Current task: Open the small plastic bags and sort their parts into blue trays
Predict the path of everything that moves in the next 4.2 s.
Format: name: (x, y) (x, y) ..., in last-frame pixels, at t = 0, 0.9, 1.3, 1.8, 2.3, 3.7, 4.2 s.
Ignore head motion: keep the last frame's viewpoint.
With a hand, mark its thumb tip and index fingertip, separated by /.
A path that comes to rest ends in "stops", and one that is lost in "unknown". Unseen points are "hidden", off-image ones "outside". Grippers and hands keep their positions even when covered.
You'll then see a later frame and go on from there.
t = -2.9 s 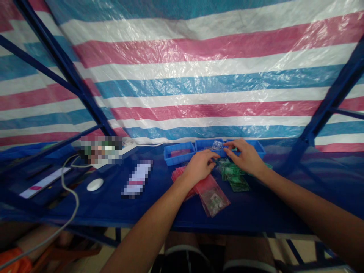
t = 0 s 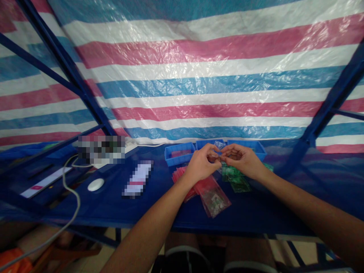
small clear plastic bag: (221, 155) (222, 157) (240, 140) (215, 147) hidden hidden hidden
small green plastic bag: hidden hidden hidden hidden (224, 163) (222, 153) (223, 156)
left hand: (218, 164)/(220, 152) (222, 163)/(225, 150) (224, 171)/(220, 161) (211, 168)/(220, 166) (212, 163)/(217, 163) (221, 157)/(219, 149) (227, 163)/(227, 150)
right hand: (222, 159)/(222, 154) (224, 162)/(221, 156) (240, 141)/(236, 138) (223, 153)/(215, 147) (232, 195)/(221, 171) (223, 160)/(222, 151) (227, 152)/(226, 147)

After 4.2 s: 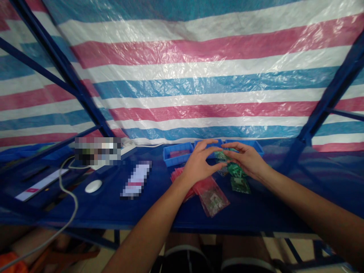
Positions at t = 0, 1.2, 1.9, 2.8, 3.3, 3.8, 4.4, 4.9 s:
left hand: (225, 163)/(225, 150) (219, 154)/(220, 150) (227, 163)/(226, 151) (229, 164)/(225, 143) (220, 154)/(221, 147) (225, 160)/(220, 138) (220, 155)/(221, 148) (223, 162)/(227, 152)
right hand: (225, 152)/(225, 147) (227, 148)/(223, 154) (226, 149)/(233, 158) (228, 148)/(231, 155) (228, 146)/(229, 151) (226, 149)/(225, 150) (227, 148)/(225, 155) (227, 148)/(234, 158)

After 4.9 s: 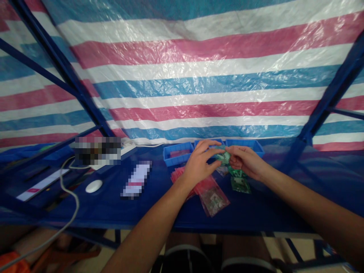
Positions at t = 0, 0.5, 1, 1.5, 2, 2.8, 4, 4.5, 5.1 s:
small green plastic bag: (223, 157) (217, 149) (220, 152) (245, 137) (236, 148) hidden hidden hidden hidden
left hand: (224, 161)/(227, 152) (219, 151)/(219, 152) (222, 154)/(220, 157) (229, 181)/(228, 164) (227, 181)/(231, 167) (219, 156)/(218, 145) (225, 161)/(223, 143) (220, 154)/(221, 148) (224, 163)/(225, 154)
right hand: (227, 148)/(234, 158) (223, 156)/(221, 151) (223, 156)/(223, 151) (244, 139)/(238, 132) (234, 149)/(234, 146) (223, 158)/(222, 153) (226, 151)/(225, 149) (226, 149)/(224, 156) (225, 149)/(235, 161)

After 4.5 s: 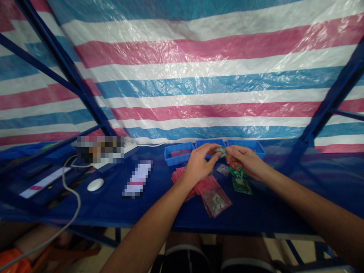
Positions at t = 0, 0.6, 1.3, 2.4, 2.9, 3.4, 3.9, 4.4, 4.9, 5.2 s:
small green plastic bag: (221, 152) (225, 158) (223, 154) (221, 152) (248, 134) (239, 148) hidden hidden hidden hidden
small clear plastic bag: (223, 170) (223, 170) (223, 170) (223, 170) (223, 170) (224, 170) (221, 155) stops
left hand: (222, 155)/(222, 148) (226, 163)/(227, 154) (228, 166)/(228, 149) (220, 153)/(219, 146) (231, 183)/(231, 165) (225, 173)/(227, 168) (221, 158)/(223, 158) (220, 156)/(224, 151) (219, 157)/(221, 149) (222, 159)/(223, 149)
right hand: (227, 150)/(225, 156) (227, 150)/(237, 161) (228, 150)/(224, 145) (227, 151)/(227, 148) (248, 135)/(246, 130) (248, 138)/(241, 134) (227, 160)/(224, 151) (225, 157)/(222, 153) (225, 157)/(221, 151) (224, 160)/(222, 153)

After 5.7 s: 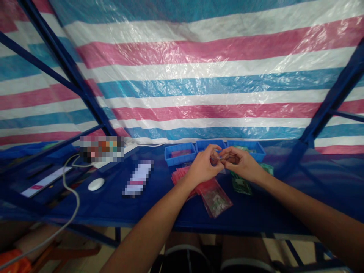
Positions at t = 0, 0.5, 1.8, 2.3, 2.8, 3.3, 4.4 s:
small clear plastic bag: (220, 157) (226, 156) (225, 153) (229, 143) (220, 148) hidden hidden
small clear plastic bag: (221, 169) (221, 169) (221, 169) (221, 169) (217, 167) (220, 154) (221, 158)
left hand: (220, 165)/(223, 151) (226, 166)/(231, 156) (222, 156)/(224, 153) (227, 170)/(222, 158) (217, 170)/(221, 169) (222, 158)/(225, 151) (220, 161)/(222, 150)
right hand: (221, 163)/(220, 157) (227, 152)/(228, 151) (229, 147)/(234, 158) (230, 141)/(230, 139) (226, 153)/(222, 149) (223, 161)/(221, 156) (221, 163)/(221, 157)

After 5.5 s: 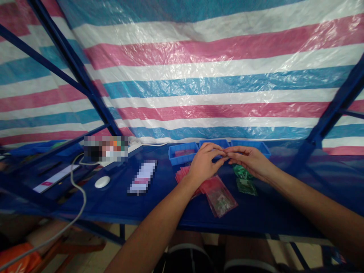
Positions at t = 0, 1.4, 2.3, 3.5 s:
small clear plastic bag: (226, 155) (227, 153) (229, 144) (219, 149)
left hand: (227, 158)/(228, 156) (234, 167)/(233, 146) (230, 167)/(225, 154) (216, 159)/(221, 158)
right hand: (230, 155)/(226, 152) (231, 153)/(233, 157) (235, 145)/(234, 143) (223, 199)/(217, 186)

